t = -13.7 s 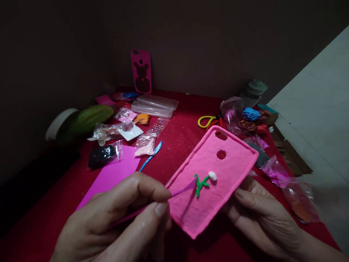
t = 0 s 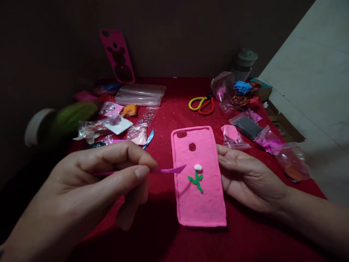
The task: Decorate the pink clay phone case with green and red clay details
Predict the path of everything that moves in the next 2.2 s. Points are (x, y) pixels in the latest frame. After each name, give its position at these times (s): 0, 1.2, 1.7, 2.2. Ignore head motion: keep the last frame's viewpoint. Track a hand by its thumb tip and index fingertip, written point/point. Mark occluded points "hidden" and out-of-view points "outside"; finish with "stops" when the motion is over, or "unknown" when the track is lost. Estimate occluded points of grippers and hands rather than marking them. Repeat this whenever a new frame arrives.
pink clay phone case with flower: (198, 175) (189, 175) (186, 177) (185, 176)
magenta plastic sculpting tool: (153, 171) (158, 142) (153, 134) (147, 126)
left hand: (147, 170)/(146, 166) (160, 153)/(168, 149) (159, 145)/(165, 159) (148, 143)/(153, 132)
right hand: (211, 158)/(197, 146) (205, 159)/(205, 155) (202, 162)/(197, 154) (200, 157)/(192, 152)

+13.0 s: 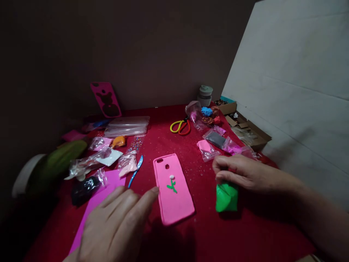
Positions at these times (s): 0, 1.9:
bag of green clay: (227, 195) outside
left hand: (142, 205)/(158, 192) (177, 261)/outside
right hand: (214, 176)/(225, 182) (190, 257)/outside

